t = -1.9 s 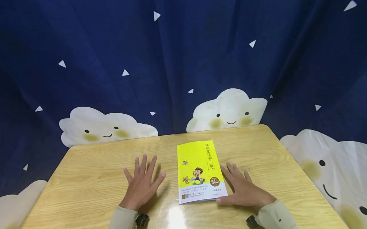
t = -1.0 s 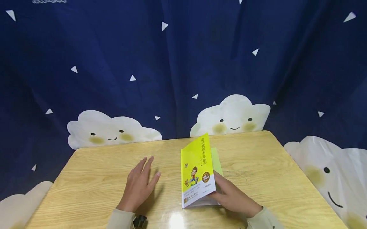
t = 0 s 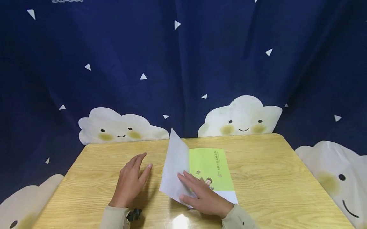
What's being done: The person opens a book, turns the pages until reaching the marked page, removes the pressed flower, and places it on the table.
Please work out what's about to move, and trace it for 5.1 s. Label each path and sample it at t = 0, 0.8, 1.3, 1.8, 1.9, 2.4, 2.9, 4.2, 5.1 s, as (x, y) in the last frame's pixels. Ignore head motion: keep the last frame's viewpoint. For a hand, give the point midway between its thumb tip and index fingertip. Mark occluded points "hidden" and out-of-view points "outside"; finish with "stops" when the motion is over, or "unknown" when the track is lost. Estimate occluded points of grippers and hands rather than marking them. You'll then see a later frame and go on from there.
left hand: (150, 158) (171, 174) (176, 183) (185, 180) (186, 180) (184, 181) stops
right hand: (182, 184) (177, 196) (181, 196) (205, 174) (211, 170) (228, 155) (227, 158) unknown

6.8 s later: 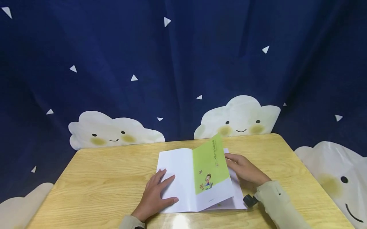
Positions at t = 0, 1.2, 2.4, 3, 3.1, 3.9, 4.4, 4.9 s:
right hand: (221, 158) (193, 177) (182, 183) (180, 186) unknown

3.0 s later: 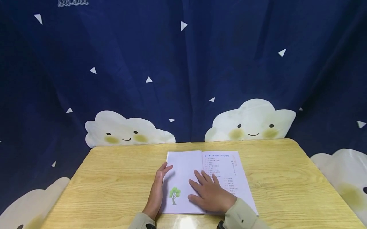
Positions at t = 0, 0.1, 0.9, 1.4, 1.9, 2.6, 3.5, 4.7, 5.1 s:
left hand: (170, 168) (175, 171) (192, 191) (192, 192) unknown

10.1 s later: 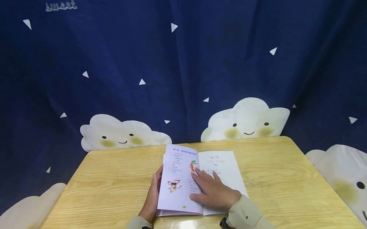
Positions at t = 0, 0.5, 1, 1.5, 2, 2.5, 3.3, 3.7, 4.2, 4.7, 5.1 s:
left hand: (161, 168) (159, 168) (165, 170) (184, 184) (189, 192) unknown
right hand: (193, 184) (190, 186) (190, 188) (190, 188) (192, 186) (214, 166) (228, 161) stops

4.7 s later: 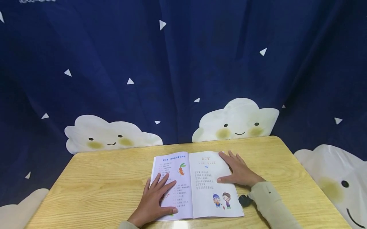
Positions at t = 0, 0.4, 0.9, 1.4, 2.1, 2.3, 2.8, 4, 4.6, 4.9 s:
right hand: (219, 166) (220, 164) (225, 156) (224, 158) (226, 153) (226, 154) (225, 154) (202, 172) (194, 179) (190, 183)

